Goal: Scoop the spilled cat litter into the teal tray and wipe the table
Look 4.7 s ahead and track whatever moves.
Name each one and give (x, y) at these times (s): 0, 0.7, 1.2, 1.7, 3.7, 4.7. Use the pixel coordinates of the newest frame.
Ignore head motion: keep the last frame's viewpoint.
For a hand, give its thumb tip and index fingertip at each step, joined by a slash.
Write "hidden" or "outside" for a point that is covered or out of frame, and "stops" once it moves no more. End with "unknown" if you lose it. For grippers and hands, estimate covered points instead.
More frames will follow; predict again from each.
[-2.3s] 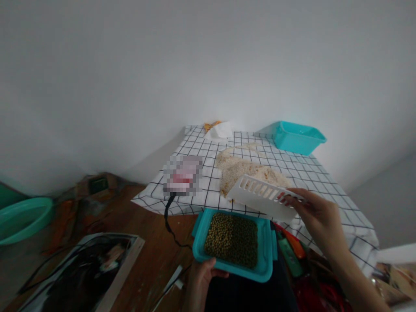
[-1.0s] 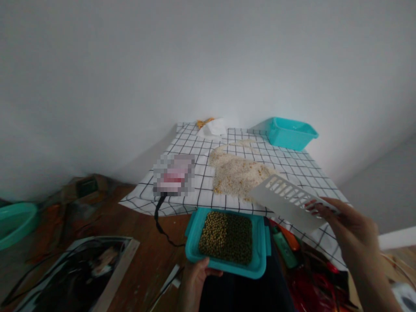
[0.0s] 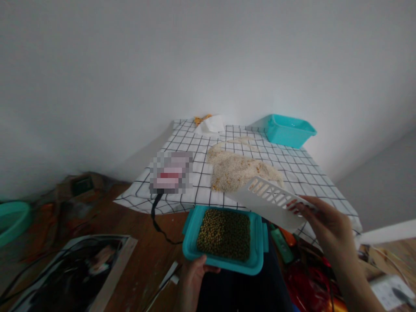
teal tray with beans: (225, 238) (225, 239) (224, 238) (228, 237) (237, 236) (238, 235)
white slotted plastic scraper: (270, 203) (266, 209) (313, 184) (277, 167) (295, 189) (308, 210)
left hand: (207, 253)/(204, 245) (207, 254)/(205, 255) (207, 253)/(205, 254) (212, 252)/(212, 250) (223, 249)/(220, 242) (223, 251)/(219, 251)
right hand: (298, 206)/(293, 203) (292, 211)/(287, 208) (335, 187)/(332, 185) (290, 164)/(286, 164) (317, 190)/(313, 187) (336, 211)/(330, 208)

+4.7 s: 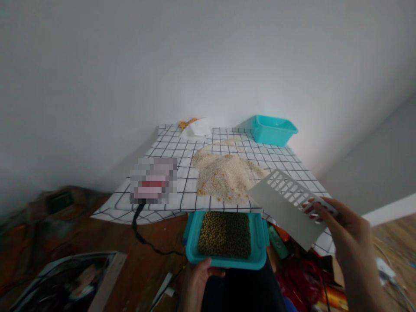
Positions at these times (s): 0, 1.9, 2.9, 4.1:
white slotted plastic scraper: (291, 206) (280, 206) (277, 204) (274, 212)
right hand: (315, 205)/(310, 203) (303, 202)/(297, 202) (296, 199)/(293, 197) (297, 207)/(294, 205)

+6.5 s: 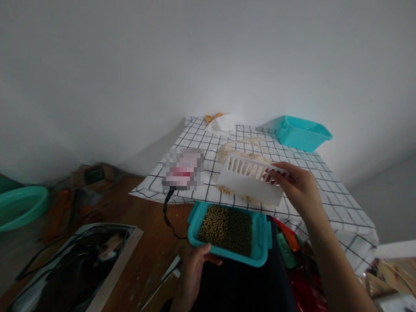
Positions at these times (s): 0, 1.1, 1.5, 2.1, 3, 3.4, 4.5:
white slotted plastic scraper: (252, 179) (261, 188) (263, 190) (262, 189) (284, 196) (279, 193) (257, 187)
right hand: (271, 173)/(266, 172) (283, 184)/(278, 183) (283, 187)/(279, 184) (282, 186)/(279, 184) (306, 194)/(303, 193) (299, 191)/(295, 189) (278, 185)/(274, 182)

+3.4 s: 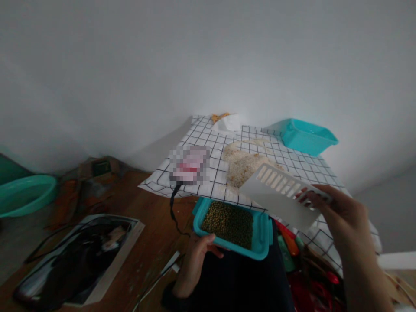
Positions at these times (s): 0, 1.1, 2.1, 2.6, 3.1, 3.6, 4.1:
teal tray with beans: (232, 227) (232, 228) (232, 228) (244, 232) (256, 237) stops
white slotted plastic scraper: (284, 194) (264, 187) (294, 160) (290, 161) (287, 161) (286, 158) (306, 177)
right hand: (304, 193)/(300, 191) (285, 186)/(280, 183) (313, 160)/(307, 158) unknown

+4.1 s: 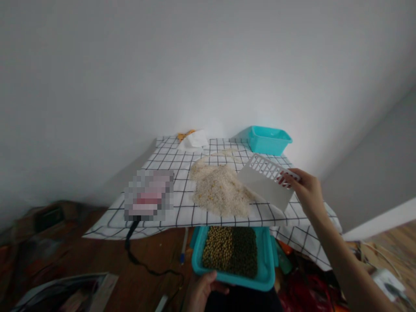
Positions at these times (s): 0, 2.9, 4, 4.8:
white slotted plastic scraper: (268, 181) (274, 198) (265, 181) (278, 200)
right hand: (283, 173)/(279, 175) (295, 194)/(291, 192) (280, 175)/(276, 176) (297, 194)/(293, 193)

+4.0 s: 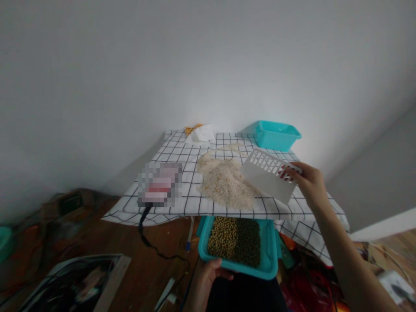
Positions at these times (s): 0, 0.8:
white slotted plastic scraper: (270, 175) (283, 194)
right hand: (286, 170)/(283, 171) (304, 188)/(299, 188)

